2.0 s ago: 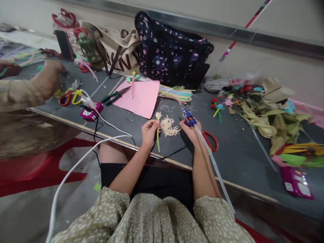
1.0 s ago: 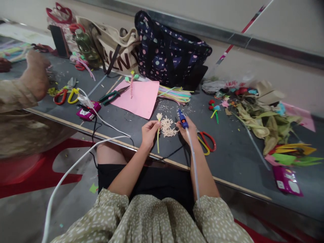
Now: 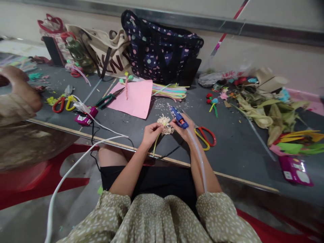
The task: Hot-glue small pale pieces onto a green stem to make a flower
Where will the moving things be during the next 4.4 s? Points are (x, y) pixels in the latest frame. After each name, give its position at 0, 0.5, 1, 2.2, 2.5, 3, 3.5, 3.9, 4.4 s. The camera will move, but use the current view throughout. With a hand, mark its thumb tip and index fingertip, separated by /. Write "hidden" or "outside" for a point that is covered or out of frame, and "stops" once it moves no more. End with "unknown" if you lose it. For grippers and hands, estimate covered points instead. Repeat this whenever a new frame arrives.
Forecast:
blue hot glue gun: (180, 119) (179, 118) (177, 119) (187, 115) (182, 118) (174, 126) stops
pale flower on green stem: (158, 134) (158, 134) (158, 134) (157, 130) (156, 127) stops
left hand: (165, 127)/(164, 128) (165, 128)/(165, 129) (165, 129)/(166, 129) (159, 124)/(159, 125) (157, 122)/(157, 123) stops
right hand: (171, 123)/(174, 122) (172, 122)/(175, 121) (171, 123)/(174, 122) (176, 117)/(178, 119) (172, 122)/(171, 124) (166, 131)/(167, 130) stops

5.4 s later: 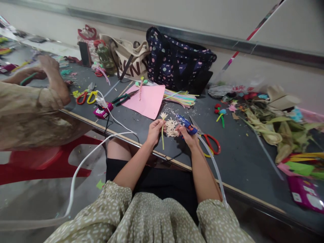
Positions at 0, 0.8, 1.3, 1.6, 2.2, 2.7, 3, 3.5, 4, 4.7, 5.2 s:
blue hot glue gun: (187, 125) (187, 125) (183, 126) (178, 128) (177, 129) (176, 129) (176, 129) (175, 129) (175, 129) (175, 130) (181, 127)
right hand: (180, 126)/(178, 129) (181, 125)/(178, 128) (177, 127)/(175, 129) (172, 131)/(172, 131) (170, 131)/(169, 129) stops

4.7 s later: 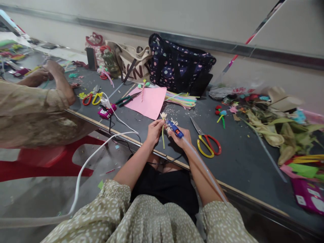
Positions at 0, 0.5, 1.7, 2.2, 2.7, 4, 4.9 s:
blue hot glue gun: (176, 130) (181, 127) hidden (184, 123) (190, 120) (183, 123) (191, 121)
pale flower on green stem: (163, 127) (163, 126) (161, 127) (162, 128) (164, 130) (165, 133) (166, 133)
left hand: (165, 121)/(165, 121) (164, 121)/(164, 121) (165, 121)/(164, 122) (165, 121)/(165, 123) (170, 124)/(170, 126) (175, 127)/(173, 130) (173, 126)/(171, 128)

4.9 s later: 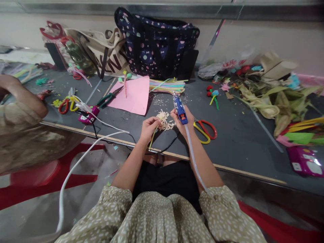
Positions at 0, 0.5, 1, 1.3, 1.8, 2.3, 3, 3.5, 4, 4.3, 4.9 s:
blue hot glue gun: (180, 111) (174, 113) (174, 113) (176, 112) (184, 109) (183, 108) (182, 108) (181, 110) (179, 114) (173, 118) (167, 121)
pale flower on green stem: (156, 128) (157, 128) (158, 129) (158, 128) (155, 125) (153, 124) stops
left hand: (162, 120)/(161, 122) (162, 121)/(160, 122) (164, 121)/(162, 123) (163, 121)/(160, 123) (157, 117)/(158, 119) (154, 117)/(155, 119) (153, 116)/(156, 119) (154, 118)/(154, 118) (150, 116)/(151, 117) stops
right hand: (172, 114)/(174, 113) (166, 118)/(169, 116) (167, 118)/(171, 117) (168, 118)/(170, 116) (174, 110)/(174, 113) (174, 110)/(172, 115) (173, 110)/(172, 115) (172, 111)/(170, 115) (171, 117)/(171, 119) (165, 122)/(168, 124) (160, 126)/(165, 127)

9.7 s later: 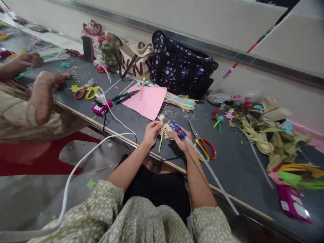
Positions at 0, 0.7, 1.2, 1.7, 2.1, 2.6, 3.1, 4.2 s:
blue hot glue gun: (178, 130) (183, 126) (186, 124) (191, 125) (184, 126) stops
pale flower on green stem: (161, 130) (161, 129) (163, 130) (164, 135) stops
left hand: (164, 124)/(162, 125) (164, 124)/(162, 124) (166, 125)/(163, 126) (171, 130)/(169, 130) (171, 132)/(171, 133) stops

